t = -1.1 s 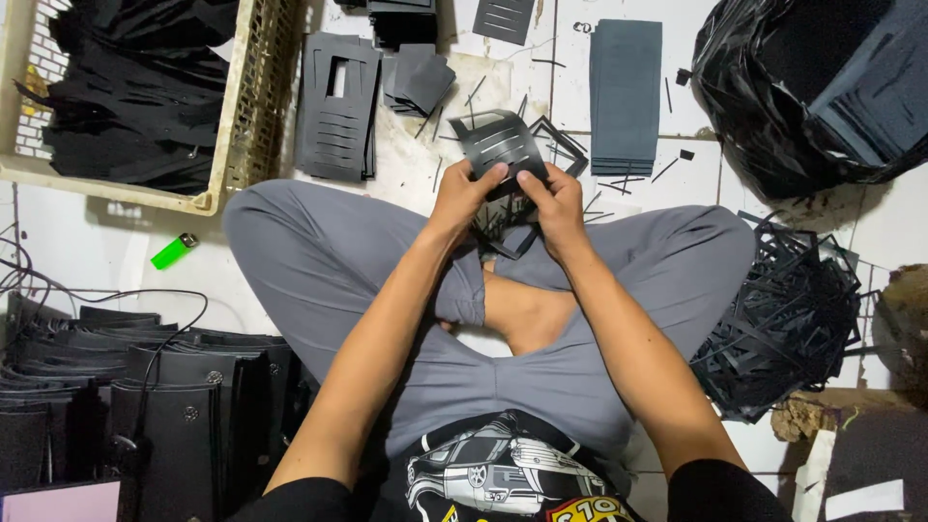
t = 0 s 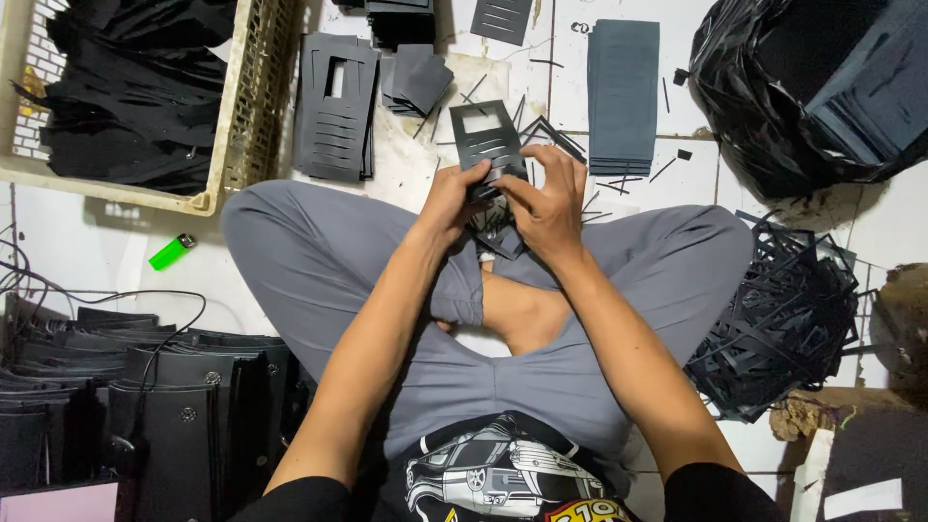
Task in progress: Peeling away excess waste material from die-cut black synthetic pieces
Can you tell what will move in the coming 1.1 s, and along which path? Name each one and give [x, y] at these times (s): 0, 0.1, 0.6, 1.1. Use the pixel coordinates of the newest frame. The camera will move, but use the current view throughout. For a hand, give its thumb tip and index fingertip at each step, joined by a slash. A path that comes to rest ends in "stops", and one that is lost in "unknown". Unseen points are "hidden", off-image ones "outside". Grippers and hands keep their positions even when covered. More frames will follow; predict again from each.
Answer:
black slotted die-cut piece: [487, 145] [486, 146] [505, 168] [492, 145]
left hand: [485, 161]/[490, 174] [490, 162]/[493, 175] [504, 171]/[504, 176] [459, 170]/[464, 161]
right hand: [497, 182]/[496, 181] [501, 183]/[499, 182] [561, 168]/[547, 167] [515, 169]/[510, 158]

